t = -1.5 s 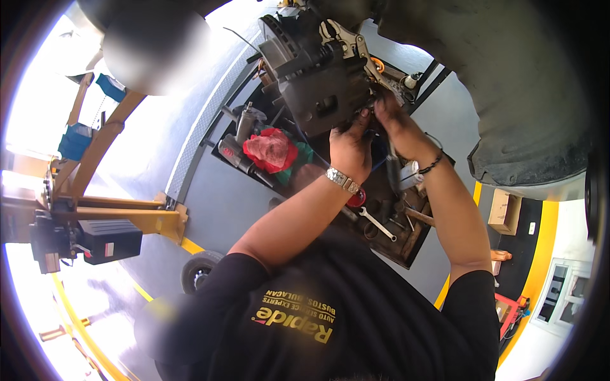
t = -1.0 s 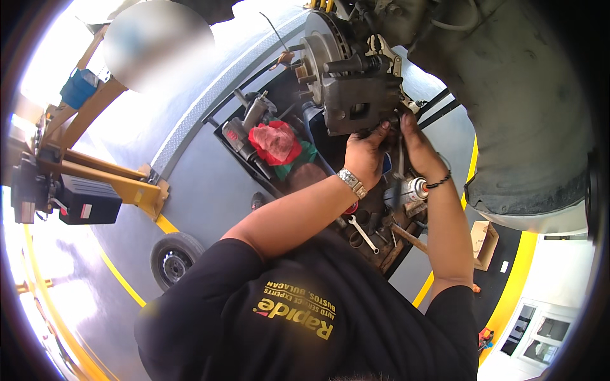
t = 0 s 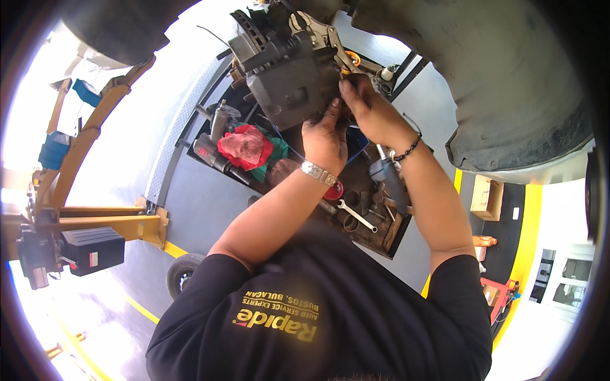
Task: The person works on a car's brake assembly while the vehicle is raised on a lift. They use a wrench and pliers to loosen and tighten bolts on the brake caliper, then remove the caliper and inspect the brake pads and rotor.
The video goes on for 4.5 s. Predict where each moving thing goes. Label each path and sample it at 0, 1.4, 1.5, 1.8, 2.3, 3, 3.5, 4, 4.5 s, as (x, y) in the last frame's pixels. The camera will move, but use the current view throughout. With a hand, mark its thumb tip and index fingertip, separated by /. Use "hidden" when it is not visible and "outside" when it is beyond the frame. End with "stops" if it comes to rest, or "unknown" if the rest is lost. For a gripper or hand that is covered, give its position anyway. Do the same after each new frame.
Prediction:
ratchet wrench with black and blue handle: (383, 154) (379, 151) (371, 148) (368, 150) (365, 149) (345, 127) (373, 154) stops
left hand: (334, 100)/(332, 93) (328, 103)/(322, 98) (326, 101)/(321, 96) (328, 98)/(322, 93) (325, 99)/(320, 95) (320, 99)/(323, 98) (325, 102)/(324, 100) (324, 102)/(323, 98) (329, 122)/(327, 93)
right hand: (342, 89)/(354, 85) (346, 113)/(342, 90) (346, 111)/(344, 88) (344, 110)/(343, 94) (340, 111)/(339, 91) (343, 111)/(343, 89) (344, 112)/(340, 90) (347, 113)/(340, 92) (336, 99)/(335, 95)

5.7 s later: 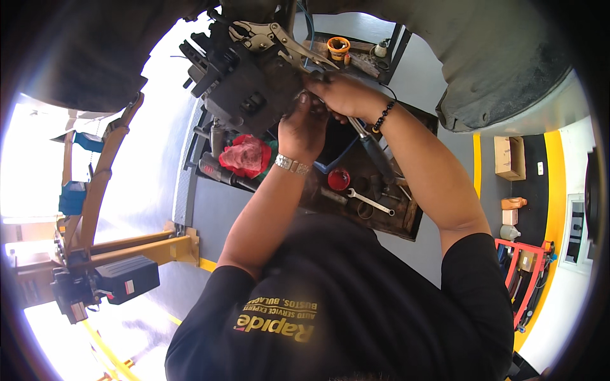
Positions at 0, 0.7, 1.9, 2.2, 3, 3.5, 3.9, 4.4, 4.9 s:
ratchet wrench with black and blue handle: (363, 134) (335, 125) (338, 128) (362, 142) (361, 136) (346, 120) (363, 129) (374, 126) (372, 130)
right hand: (302, 84)/(312, 97) (310, 73)/(313, 73) (315, 80)/(311, 79) (315, 89)/(317, 80) (318, 85)/(319, 82) (320, 79)/(312, 71) (324, 86)/(321, 88) (326, 83)/(322, 83) (323, 81)/(323, 90)

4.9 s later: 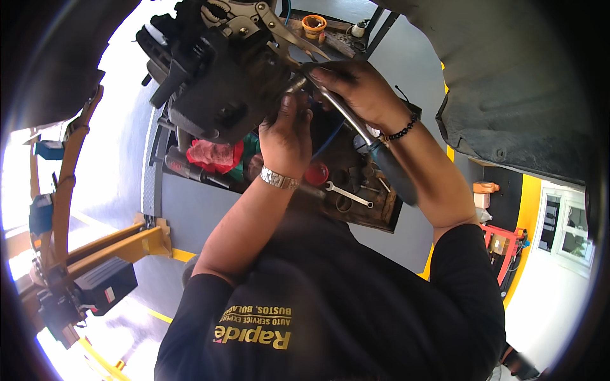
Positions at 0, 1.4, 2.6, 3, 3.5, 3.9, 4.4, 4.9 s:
ratchet wrench with black and blue handle: (363, 132) (365, 125) (382, 109) (356, 128) (381, 120) (379, 121) (363, 123) (351, 128)
left hand: (284, 97)/(284, 88) (292, 88)/(294, 82) (313, 86)/(302, 70) (303, 86)/(300, 80) (317, 86)/(304, 75) (310, 88)/(304, 81) (302, 89)/(298, 83) (294, 91)/(289, 83)
right hand: (312, 74)/(309, 83) (326, 74)/(318, 83) (341, 62)/(336, 71) (320, 72)/(319, 85) (335, 64)/(330, 81) (330, 68)/(329, 81) (318, 75)/(314, 88) (313, 81)/(306, 86)

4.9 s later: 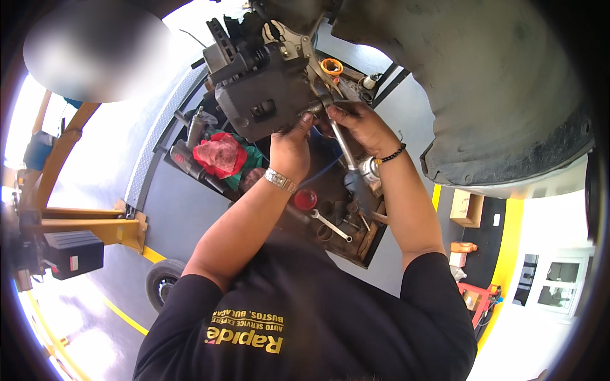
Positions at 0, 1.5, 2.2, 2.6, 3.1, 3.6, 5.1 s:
ratchet wrench with black and blue handle: (348, 157) (335, 151) (327, 142) (327, 155) (315, 138) (329, 144) (320, 119)
left hand: (307, 116)/(305, 109) (300, 116)/(300, 113) (313, 142)/(309, 142) (245, 87)/(235, 56) (241, 86)/(244, 61) (265, 82)/(263, 58) (304, 104)/(320, 85)
right hand: (326, 111)/(318, 115) (318, 109)/(318, 121) (315, 102)/(314, 113) (312, 100)/(310, 96) (317, 97)/(310, 92) (313, 107)/(310, 110) (307, 120)/(322, 103)

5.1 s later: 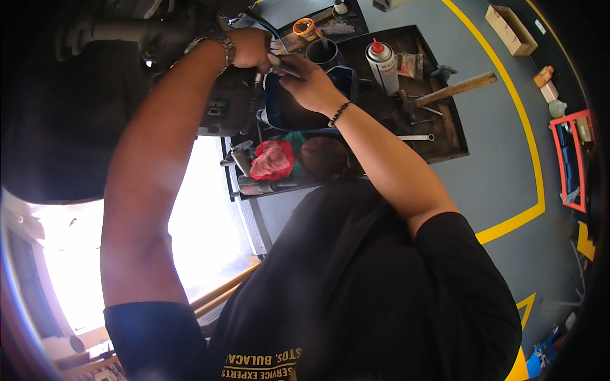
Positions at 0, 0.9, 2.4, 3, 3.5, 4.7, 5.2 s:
ratchet wrench with black and blue handle: (289, 70) (331, 90) (323, 83) (317, 77) (323, 78) (336, 67) (323, 78)
left hand: (264, 74)/(262, 52) (262, 79)/(257, 55) (227, 42)/(223, 20) (190, 75)/(172, 64) (190, 74)/(173, 67) (282, 76)/(269, 69) (280, 76)/(264, 66)
right hand: (281, 80)/(277, 60) (279, 83)/(281, 74) (273, 65)/(279, 78) (269, 61)/(279, 76) (274, 63)/(278, 71) (279, 62)/(290, 70) (279, 58)/(283, 68)

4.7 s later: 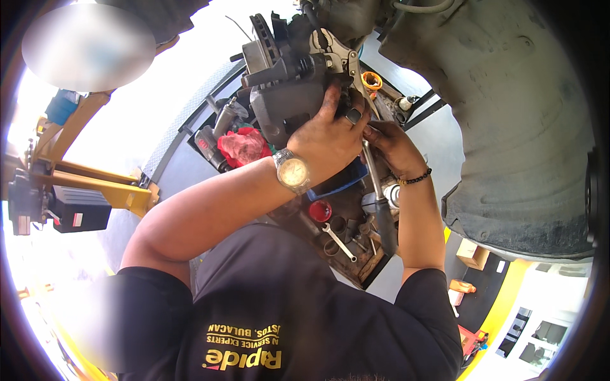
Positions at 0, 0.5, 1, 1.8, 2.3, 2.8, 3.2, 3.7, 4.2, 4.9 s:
ratchet wrench with black and blue handle: (376, 186) (362, 180) (366, 135) (366, 188) (367, 189) (355, 166) (369, 180) (354, 179) (370, 191) (369, 191)
left hand: (347, 143)/(347, 125) (347, 141)/(350, 120) (343, 143)/(343, 125) (346, 141)/(344, 125) (352, 140)/(351, 124) (346, 140)/(347, 124) (350, 140)/(348, 124) (349, 144)/(348, 126) (348, 141)/(349, 123) (355, 144)/(355, 114)
right hand: (360, 134)/(353, 139) (365, 134)/(352, 133) (355, 139)/(351, 134) (356, 133)/(350, 145) (357, 144)/(355, 148) (355, 155)/(354, 135) (354, 171)/(355, 161) (349, 161)/(350, 153) (350, 173)/(350, 168) (350, 184)/(356, 181)

